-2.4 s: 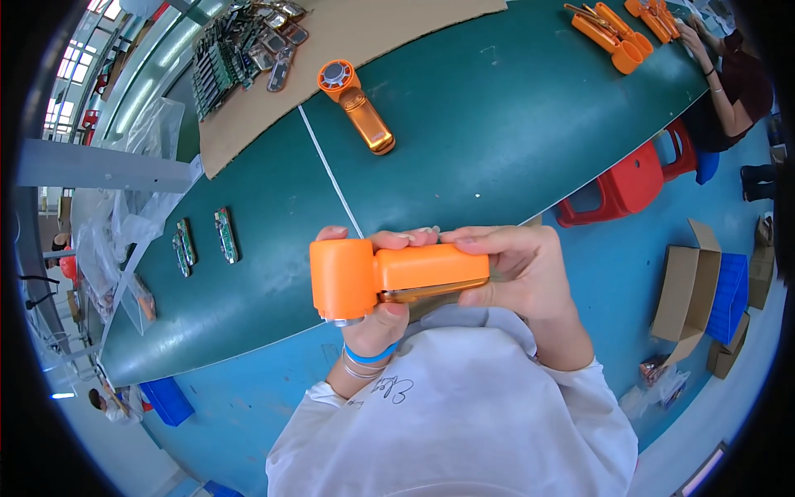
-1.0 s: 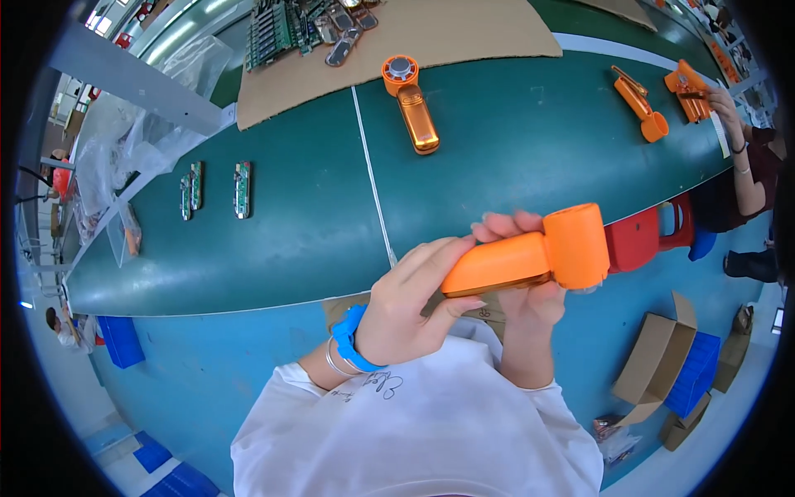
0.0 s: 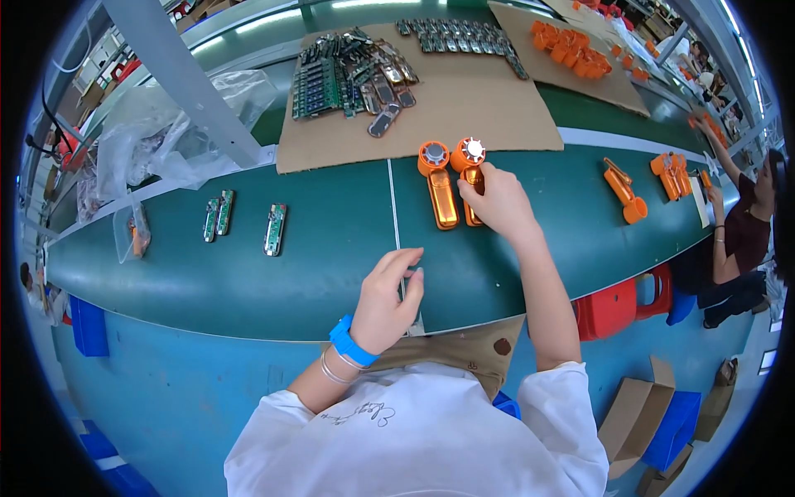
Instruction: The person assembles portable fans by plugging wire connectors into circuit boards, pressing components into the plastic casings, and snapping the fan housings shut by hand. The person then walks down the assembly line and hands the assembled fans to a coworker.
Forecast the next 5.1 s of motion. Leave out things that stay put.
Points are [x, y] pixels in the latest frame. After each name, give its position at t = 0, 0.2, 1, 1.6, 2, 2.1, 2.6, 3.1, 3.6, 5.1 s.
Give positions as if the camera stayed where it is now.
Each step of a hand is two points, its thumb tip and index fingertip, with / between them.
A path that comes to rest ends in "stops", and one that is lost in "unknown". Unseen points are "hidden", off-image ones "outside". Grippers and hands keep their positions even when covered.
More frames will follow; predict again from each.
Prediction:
orange handheld fan with gold cover: [472, 181] [465, 178] [447, 293] [440, 308] [430, 314] [430, 297] [469, 219] [471, 176] [466, 182] [466, 182]
circuit board in gold cover: [275, 230] [275, 230] [275, 230] [275, 230] [275, 230] [275, 230] [275, 230] [275, 230] [270, 217] [239, 212]
left hand: [419, 276]/[420, 252] [394, 265]/[398, 246] [417, 258]/[439, 234] [454, 283]/[450, 244] [450, 289]/[441, 246] [437, 269]/[430, 236] [426, 231]/[415, 207] [304, 296]/[307, 283] [283, 221]/[263, 211] [246, 223]/[228, 202]
right hand: [463, 184]/[482, 185] [457, 181]/[475, 181] [443, 317]/[468, 288] [461, 272]/[452, 254] [455, 270]/[451, 255] [460, 273]/[465, 246] [462, 252]/[482, 233] [473, 192]/[487, 184] [490, 188]/[497, 175] [508, 187]/[507, 185]

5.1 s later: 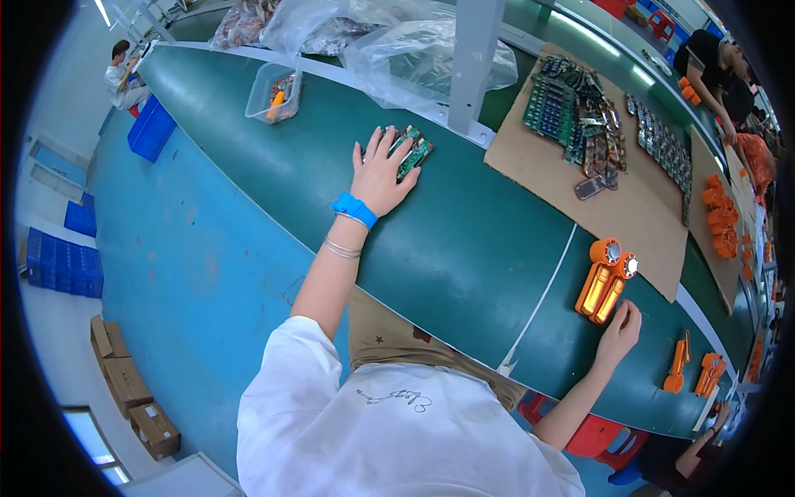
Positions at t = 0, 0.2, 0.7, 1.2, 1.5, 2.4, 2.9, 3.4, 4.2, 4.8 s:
circuit board in gold cover: [415, 158] [415, 157] [416, 156] [464, 213] [544, 293] [656, 282] [660, 249] [675, 206] hidden hidden
circuit board in gold cover: [404, 144] [404, 144] [404, 144] [404, 144] [404, 144] [404, 144] [404, 144] [404, 144] [404, 144] [416, 159]
left hand: [415, 172]/[409, 140] [417, 173]/[408, 141] [413, 175]/[406, 161] [433, 223]/[462, 222] [505, 326]/[514, 303] [451, 276]/[458, 268] [440, 274]/[445, 274] [437, 280]/[443, 280] [398, 222]/[397, 206] [376, 163]/[367, 143]
right hand: [626, 306]/[625, 302] [626, 306]/[625, 302] [625, 304]/[624, 302] [633, 310]/[630, 306] [519, 312]/[564, 261] [666, 278]/[657, 266] [667, 241]/[660, 236] [668, 209]/[679, 208] [515, 169]/[512, 159] [436, 172]/[432, 149]

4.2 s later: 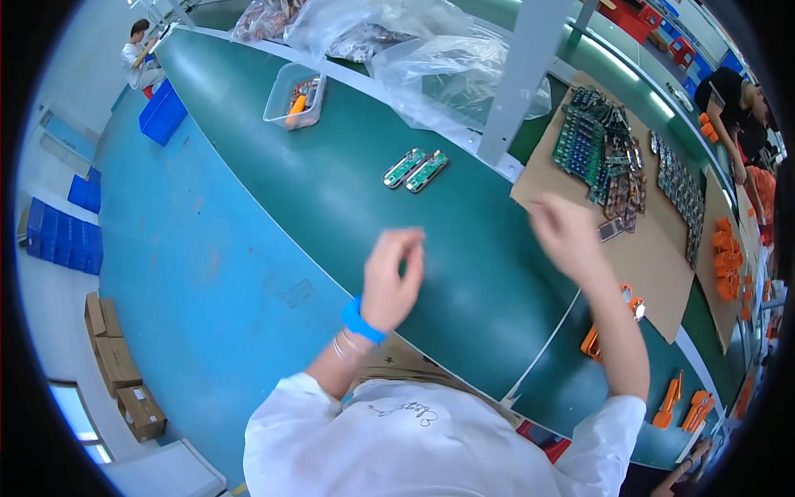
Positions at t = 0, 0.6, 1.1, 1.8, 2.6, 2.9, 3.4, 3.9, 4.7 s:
circuit board in gold cover: [426, 171] [444, 186] [439, 228] [442, 235] [444, 238] [445, 241] [448, 246] [473, 244] [481, 248]
circuit board in gold cover: [404, 168] [404, 165] [403, 163] [404, 164] [401, 164] [402, 164] [399, 162] [397, 144] [396, 142]
left hand: [421, 252]/[421, 236] [400, 183]/[393, 160] [401, 182]/[392, 160] [401, 181]/[391, 162] [400, 182]/[390, 164] [399, 180]/[389, 163] [398, 175]/[387, 161] [397, 164]/[383, 144] [395, 165]/[382, 141]
right hand: [543, 209]/[541, 196] [462, 201]/[461, 177] [461, 251]/[460, 210] [466, 255]/[463, 216] [472, 263]/[468, 212] [473, 264]/[469, 216] [476, 266]/[472, 219] [496, 266]/[493, 222] [502, 267]/[500, 225]

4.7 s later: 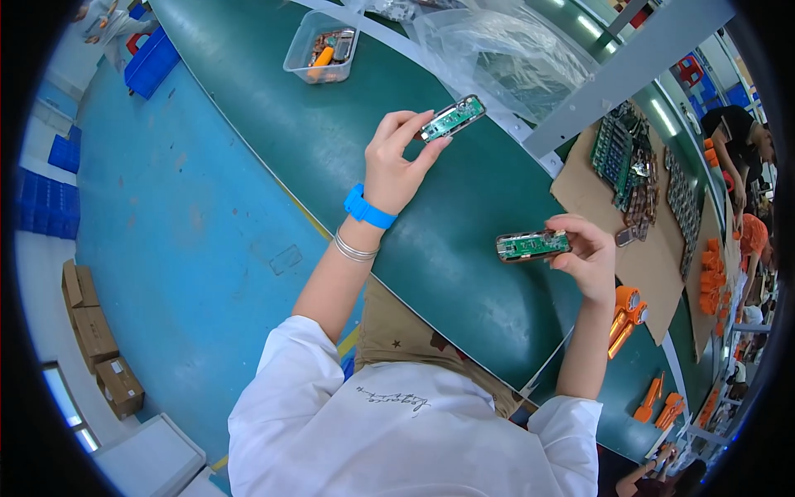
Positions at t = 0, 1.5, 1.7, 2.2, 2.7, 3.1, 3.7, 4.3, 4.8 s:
circuit board in gold cover: [534, 245] [497, 191] [489, 181] stops
circuit board in gold cover: [451, 119] [469, 186] [478, 231] [510, 270] [517, 251] [490, 159] stops
left hand: [443, 143]/[431, 115] [447, 221]/[432, 178] [453, 267]/[440, 232] [483, 306]/[471, 272] [447, 255]/[446, 230] [445, 254]/[449, 241] [409, 258]/[420, 252] [397, 235]/[405, 223] [395, 217]/[407, 203]
right hand: [552, 266]/[550, 223] [502, 200]/[511, 176] [525, 221]/[520, 173] [539, 276]/[534, 226] [538, 256]/[546, 217] [502, 171]/[509, 152] [495, 444]/[506, 438] [583, 388]/[594, 387] [523, 313]/[529, 298]

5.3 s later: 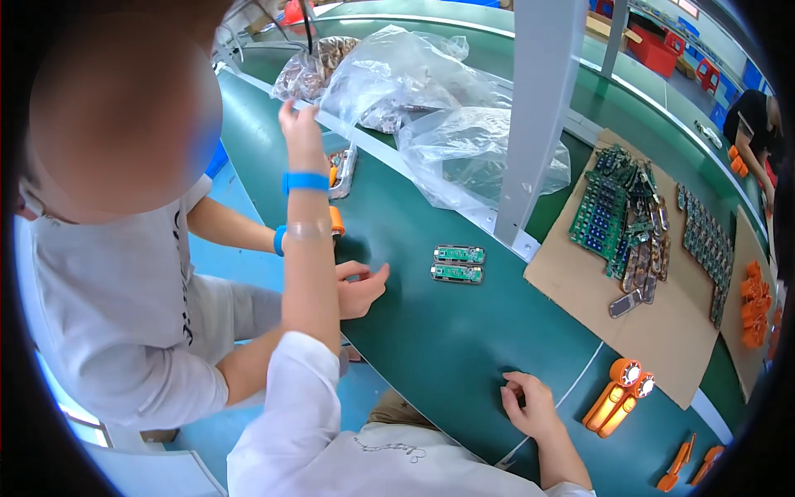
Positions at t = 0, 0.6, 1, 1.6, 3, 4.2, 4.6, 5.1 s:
small clear plastic tub of parts: [338, 170] [338, 170] [338, 170] [338, 170] [338, 170] [338, 170] [345, 177] [411, 164]
clear bag of copper rings: [313, 70] [313, 70] [313, 70] [313, 70] [291, 83] [296, 89] [298, 112] [298, 168]
large crumpled clear plastic bag: [397, 77] [426, 95] [406, 89] [420, 92] [429, 95] stops
left hand: [318, 108]/[290, 101] [459, 155]/[454, 138] [350, 75]/[343, 87] [407, 95]/[382, 72] [295, 112]/[299, 104] [259, 93]/[258, 96] [284, 129]/[284, 131] [334, 196]/[333, 201]
right hand: [501, 392]/[505, 379] [510, 390]/[511, 381] [519, 391]/[518, 386] [524, 391]/[523, 388] [537, 399]/[537, 398] [419, 300]/[413, 283] [362, 204]/[363, 202] [434, 176]/[438, 174]

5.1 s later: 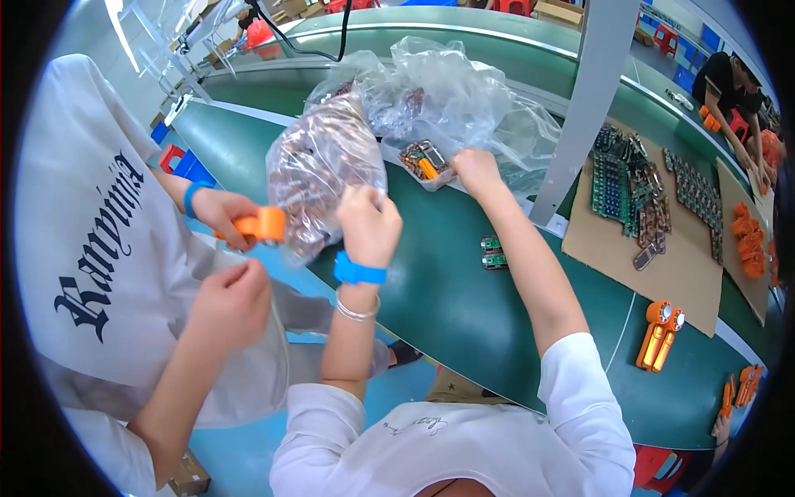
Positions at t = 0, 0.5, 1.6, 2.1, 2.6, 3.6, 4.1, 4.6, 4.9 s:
open orange fan with loose wires: [255, 226] [255, 226] [255, 226] [255, 226] [480, 320] [492, 372] [386, 305] [448, 322] [474, 329]
small clear plastic tub of parts: [429, 163] [424, 138] hidden hidden hidden hidden hidden hidden hidden
clear bag of copper rings: [323, 174] [356, 207] [356, 183] [346, 205] [363, 198] stops
left hand: [377, 196]/[375, 202] [478, 192]/[471, 179] [456, 334]/[458, 336] [414, 231]/[420, 219] [425, 286]/[447, 262] [461, 338]/[481, 327] [364, 324]/[373, 299] [425, 337]/[427, 308] [448, 336]/[447, 307]
right hand: [454, 173]/[456, 170] [462, 141]/[459, 141] [421, 200]/[426, 190] [447, 223]/[445, 219] [490, 316]/[492, 277] [525, 281]/[508, 295] [455, 329]/[461, 326] [531, 272]/[540, 274] [526, 265]/[530, 261]

